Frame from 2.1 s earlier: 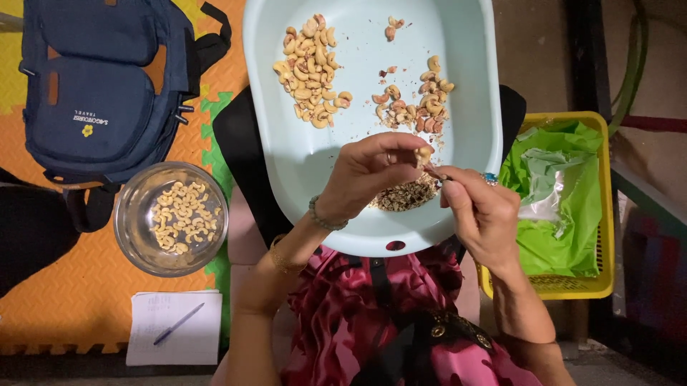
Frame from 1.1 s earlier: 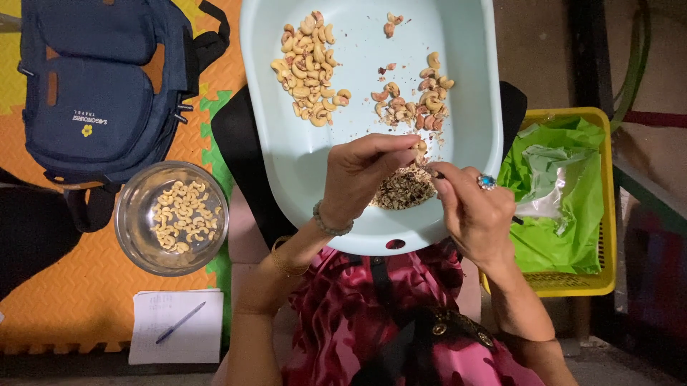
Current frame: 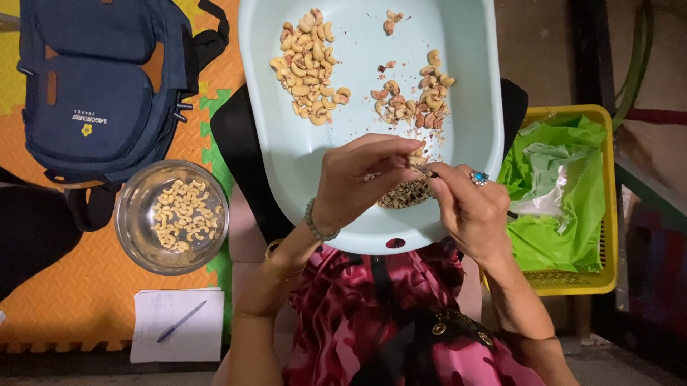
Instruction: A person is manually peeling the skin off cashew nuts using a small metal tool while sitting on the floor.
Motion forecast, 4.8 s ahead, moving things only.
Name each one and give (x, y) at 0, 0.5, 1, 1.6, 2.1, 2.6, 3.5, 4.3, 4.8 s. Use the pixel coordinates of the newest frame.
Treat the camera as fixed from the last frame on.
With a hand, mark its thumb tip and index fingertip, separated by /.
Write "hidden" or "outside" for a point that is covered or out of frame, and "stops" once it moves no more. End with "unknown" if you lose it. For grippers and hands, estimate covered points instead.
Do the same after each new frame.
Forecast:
small metal peeling knife with black handle: (432, 174) (424, 171) (420, 177) (418, 178) (412, 177) (415, 179) (439, 166) (424, 174) (484, 152)
pale cashew nut: (416, 160) (406, 158) (398, 153) (395, 156) (394, 158) (392, 160) (341, 175) hidden hidden
left hand: (414, 174)/(416, 144) (403, 177)/(404, 142) (396, 177)/(397, 145) (394, 178)/(393, 146) (391, 182)/(392, 151) (389, 181)/(392, 152) (343, 187)/(335, 165) (273, 196)/(288, 183) (166, 168)/(151, 151)
right hand: (437, 176)/(425, 171) (425, 173)/(421, 162) (425, 180)/(414, 170) (419, 179)/(409, 171) (414, 180)/(408, 169) (420, 184)/(411, 176) (447, 173)/(437, 166) (420, 190)/(409, 168) (469, 159)/(471, 135)

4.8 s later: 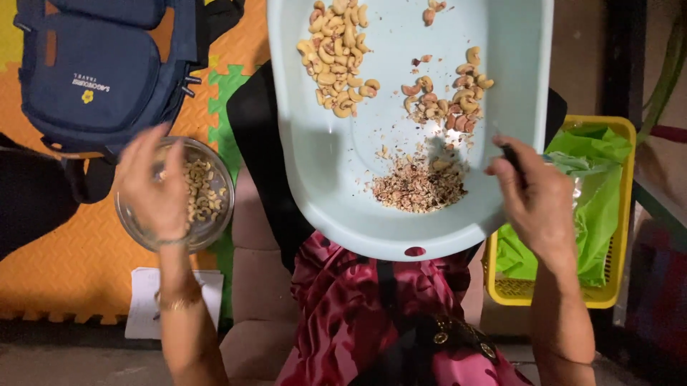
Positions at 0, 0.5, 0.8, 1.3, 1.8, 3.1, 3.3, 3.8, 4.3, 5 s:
small metal peeling knife with black handle: (511, 158) (539, 164) (531, 159) (501, 154) (489, 128) (481, 165) (472, 168) stops
cashew nut with patches of brown skin: hidden hidden hidden (402, 57) (467, 124) (458, 152) (457, 152) (458, 156) (457, 158) (454, 152)
left hand: (179, 146)/(165, 127) (463, 57)/(475, 50) (466, 78)/(467, 72) (402, 70)/(403, 55) (456, 132)/(473, 116) (450, 167)/(468, 137) (450, 168)/(468, 136) (447, 168)/(466, 141) (447, 170)/(464, 143) (449, 168)/(461, 137)
right hand: (495, 164)/(500, 138) (519, 165)/(529, 144) (511, 157)/(519, 136) (480, 156)/(488, 134) (468, 135)/(470, 116) (480, 169)/(473, 158) (472, 175)/(469, 161) (470, 176)/(466, 166) (482, 166)/(476, 157) (476, 173)/(470, 163)

